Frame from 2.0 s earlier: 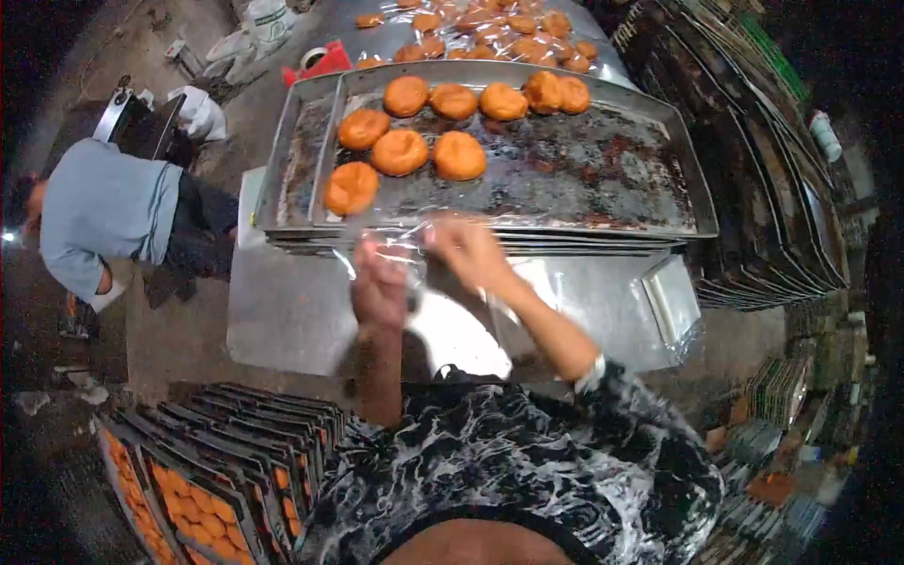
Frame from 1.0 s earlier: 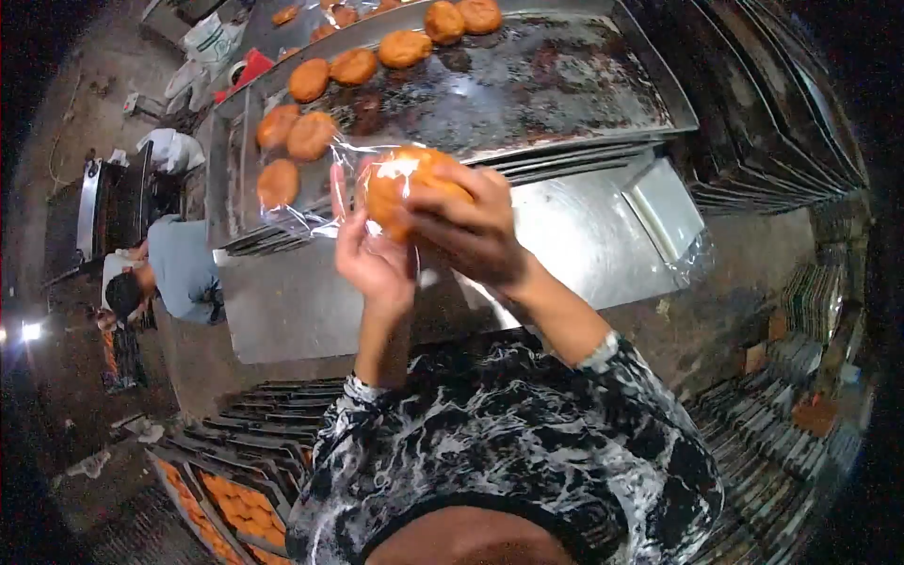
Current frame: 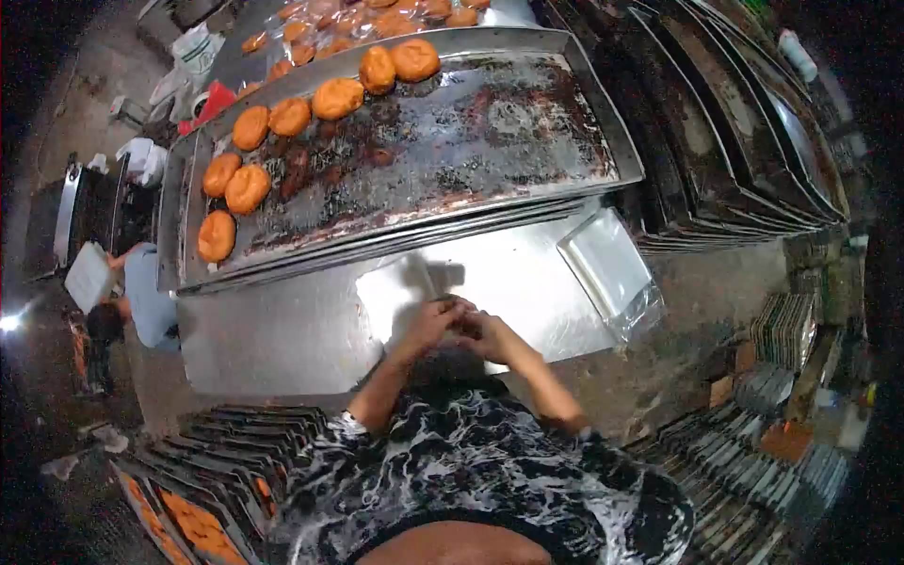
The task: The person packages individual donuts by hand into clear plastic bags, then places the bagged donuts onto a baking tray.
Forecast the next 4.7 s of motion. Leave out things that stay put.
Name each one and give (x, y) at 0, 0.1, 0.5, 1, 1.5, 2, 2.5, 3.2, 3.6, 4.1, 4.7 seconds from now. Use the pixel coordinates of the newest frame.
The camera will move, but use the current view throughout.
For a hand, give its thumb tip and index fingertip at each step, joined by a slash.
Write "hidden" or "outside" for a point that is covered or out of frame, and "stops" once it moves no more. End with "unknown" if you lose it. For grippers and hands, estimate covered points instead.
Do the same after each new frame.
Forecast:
round golden donut: (247, 188) (247, 188) (247, 188) (247, 188) (234, 205) (301, 239) hidden hidden hidden hidden hidden
round golden donut: (216, 236) (216, 236) (216, 236) (216, 236) (216, 236) (216, 236) (216, 236) (216, 236) (195, 251) (218, 307) (405, 76)
clear plastic bag: (449, 304) (451, 307) (417, 297) (287, 278) (167, 321) (285, 236) hidden hidden hidden hidden hidden
clear plastic bag: hidden hidden hidden hidden hidden hidden hidden (359, 313) (195, 325) (225, 285) (389, 80)
left hand: (465, 309)/(468, 308) (464, 316)/(466, 315) (424, 325)/(418, 316) (303, 328)/(294, 309) (153, 328)/(159, 315) (284, 262)/(308, 231) (437, 344)/(435, 319) (389, 321)/(389, 313) (192, 312)/(202, 301) (211, 292)/(217, 259) (525, 334)/(522, 314)
right hand: (461, 333)/(459, 320) (460, 342)/(462, 333) (424, 316)/(421, 304) (316, 249)/(272, 258) (241, 219)/(234, 196) (312, 276)/(317, 245) (279, 153)/(291, 111) (394, 313)/(389, 297) (236, 264)/(221, 244) (250, 311)/(234, 294) (414, 113)/(422, 89)

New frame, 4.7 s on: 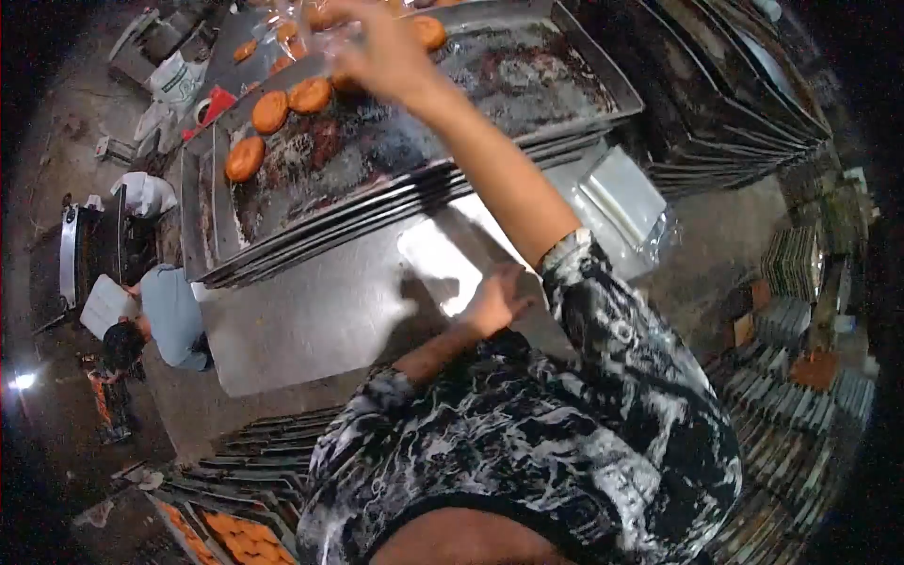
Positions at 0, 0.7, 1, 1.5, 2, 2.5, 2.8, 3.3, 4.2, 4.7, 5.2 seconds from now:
round golden donut: (311, 95) (311, 95) (311, 95) (311, 95) (269, 210) (314, 176) hidden hidden hidden hidden hidden
round golden donut: (354, 71) (354, 71) (354, 71) (354, 71) (354, 71) (354, 71) (354, 71) (354, 71) (331, 89) (295, 210) hidden
clear plastic bag: hidden (477, 254) (443, 246) (263, 190) (215, 234) (299, 170) hidden hidden hidden hidden hidden
clear plastic bag: hidden hidden hidden hidden hidden hidden hidden (465, 252) (219, 278) (294, 204) hidden
left hand: (527, 293)/(521, 272) (501, 260)/(497, 258) (452, 249)/(453, 241) (273, 221)/(281, 199) (194, 255)/(196, 227) (322, 204)/(345, 197) (470, 289)/(469, 278) (480, 267)/(476, 266) (195, 289)/(202, 274) (305, 223)/(344, 185) (424, 280)/(427, 272)
right hand: (347, 57)/(356, 35) (511, 270)/(518, 273) (468, 245)/(465, 241) (304, 154)/(288, 145) (246, 223)/(220, 203) (335, 162)/(344, 141) (338, 78)/(345, 57) (490, 269)/(496, 264) (315, 104)/(323, 93) (345, 243)/(347, 194) (383, 187)/(384, 163)

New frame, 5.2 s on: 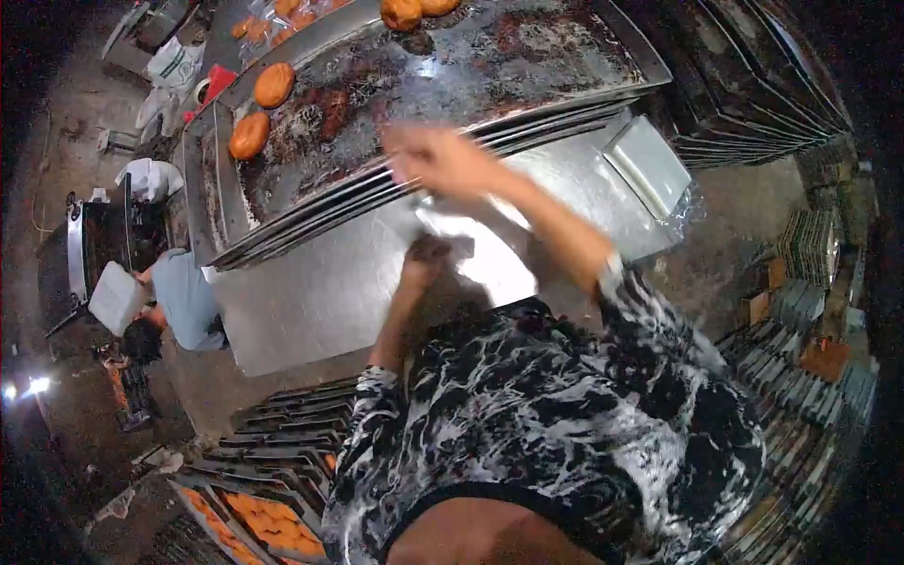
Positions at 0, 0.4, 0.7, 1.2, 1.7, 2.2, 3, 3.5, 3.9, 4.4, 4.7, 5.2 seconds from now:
round golden donut: (401, 11) (401, 11) (401, 11) outside (361, 184) (386, 195) hidden hidden hidden hidden hidden hidden
round golden donut: (439, 3) (439, 3) (439, 3) (439, 3) (439, 3) (439, 3) (439, 3) (439, 3) outside (358, 179) (373, 147) outside
clear plastic bag: (449, 233) (456, 244) (466, 170) (292, 247) (345, 168) (303, 160) hidden hidden hidden hidden hidden hidden
clear plastic bag: hidden hidden hidden hidden hidden hidden (467, 265) (475, 211) (290, 193) (311, 170) (369, 143) outside
left hand: (443, 254)/(445, 247) (466, 264)/(464, 263) (480, 233)/(473, 213) (254, 246)/(252, 225) (328, 200)/(346, 164) (349, 207)/(336, 164) (478, 261)/(477, 251) (490, 266)/(494, 259) (266, 200)/(262, 191) (318, 189)/(345, 143) (407, 185)/(413, 160) (475, 250)/(479, 248)
right hand: (401, 172)/(401, 145) (474, 269)/(477, 261) (516, 170)/(474, 149) (392, 11)/outside (378, 165)/(416, 112) (410, 175)/(447, 122) (484, 284)/(479, 276) (499, 208)/(481, 198) (411, 8)/outside (363, 208)/(351, 161) (402, 168)/(419, 130) (491, 280)/(492, 274)

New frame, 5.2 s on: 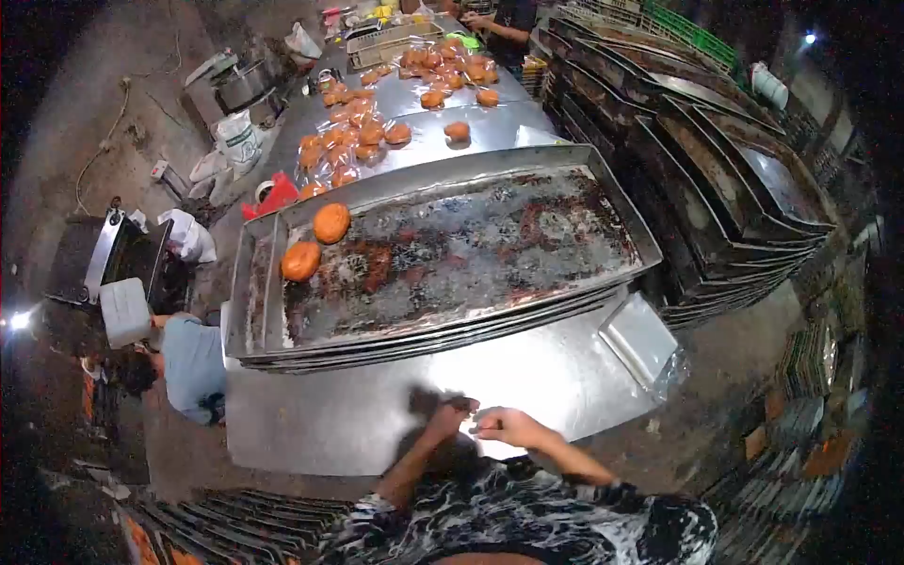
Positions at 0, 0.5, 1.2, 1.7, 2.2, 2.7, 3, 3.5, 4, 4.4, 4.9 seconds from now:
round golden donut: (299, 261) (299, 261) (314, 346) (390, 330) (403, 139) (403, 139) (403, 139) (403, 139) (403, 139) hidden hidden
round golden donut: (331, 222) (331, 222) (331, 222) (331, 222) (331, 222) (331, 222) (331, 222) (257, 352) (346, 305) hidden hidden
clear plastic bag: (463, 410) (460, 345) (304, 387) (381, 319) (403, 139) (403, 139) (403, 139) (403, 139) (403, 139) hidden hidden
clear plastic bag: hidden hidden hidden hidden (423, 409) (384, 355) (256, 346) (216, 353) (328, 303) hidden hidden
left hand: (471, 406)/(474, 404) (485, 395)/(487, 382) (234, 385)/(238, 373) (382, 378)/(397, 359) (434, 419)/(438, 412) (412, 396)/(410, 384) (246, 355)/(254, 341) (214, 362)/(218, 341) (326, 382)/(331, 363) (268, 461)/(269, 448) outside
right hand: (479, 430)/(481, 426) (475, 334)/(461, 333) (285, 368)/(262, 343) (389, 338)/(403, 315) (430, 429)/(428, 418) (426, 353)/(404, 345) (275, 318)/(282, 309) (249, 372)/(231, 354) (339, 282)/(342, 274) (241, 392)/(237, 380) (128, 536)/(121, 523)

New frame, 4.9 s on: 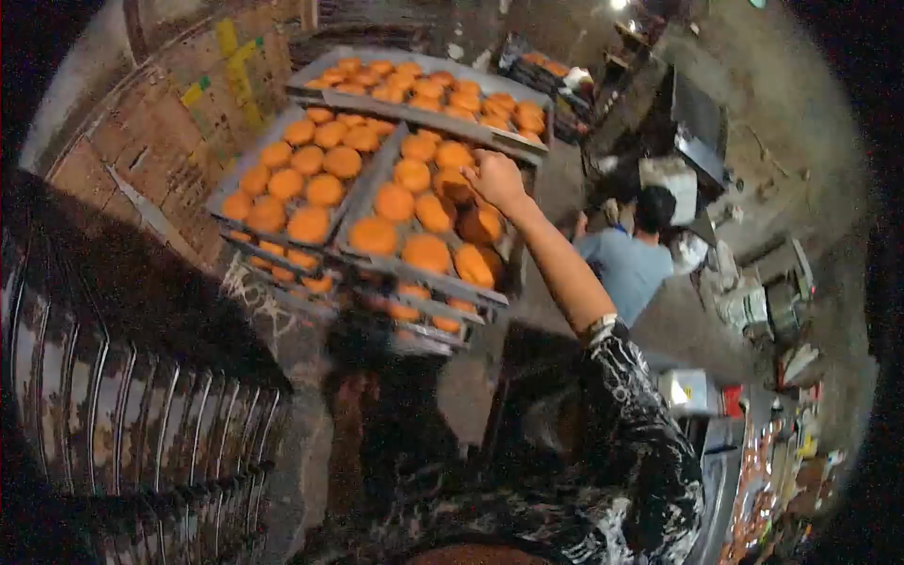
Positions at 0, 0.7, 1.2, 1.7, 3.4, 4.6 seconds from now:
metal baking tray of donuts: (424, 96) (426, 135) (419, 198) (486, 207) (624, 341) (624, 341)
round golden donut: hidden (361, 124) (304, 106) (396, 89) (587, 186) (581, 229)
round golden donut: hidden (321, 125) (262, 119) (385, 83) (574, 196) (574, 196)
round golden donut: hidden (404, 161) (364, 199) (441, 199) (599, 338) (599, 338)
clear plastic bag: hidden hidden hidden hidden (528, 273) (592, 253)
left hand: (355, 371)/(362, 373) (370, 332)/(382, 334) (406, 203)/(427, 213) (460, 175)/(475, 189) (472, 268)/(500, 274) (388, 354)/(409, 358)
right hand: (457, 166)/(472, 157) (446, 207)/(464, 220) (415, 205)/(460, 234) (372, 176)/(383, 221) (521, 298)/(540, 289) (657, 229)/(663, 245)

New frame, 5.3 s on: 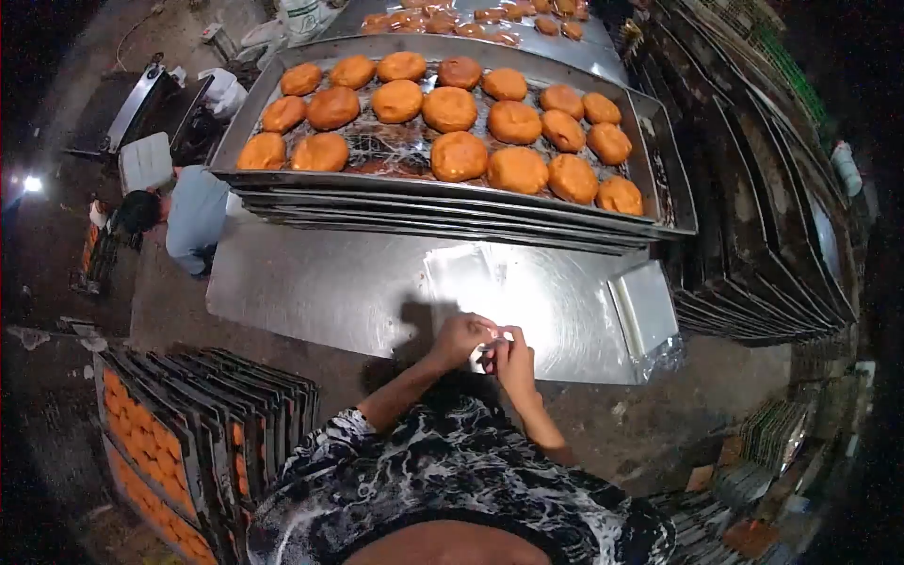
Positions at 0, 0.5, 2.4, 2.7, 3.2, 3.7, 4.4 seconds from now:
round golden donut: (459, 155) (459, 155) (459, 155) (459, 155) (381, 234) (495, 161) hidden
clear plastic bag: (477, 308) (272, 233) hidden hidden hidden hidden hidden
clear plastic bag: hidden hidden (506, 264) (345, 225) (359, 218) (498, 140) hidden
left hand: (490, 330)/(488, 325) (258, 239)/(273, 229) (513, 320)/(510, 316) (342, 223)/(346, 207) (341, 217)/(365, 189) (480, 335)/(479, 310) (498, 320)/(495, 313)
right hand: (496, 339)/(492, 324) (313, 190)/(325, 179) (522, 274)/(515, 264) (433, 190)/(465, 159) (393, 279)/(386, 243) (517, 102)/(527, 92) (503, 308)/(491, 305)

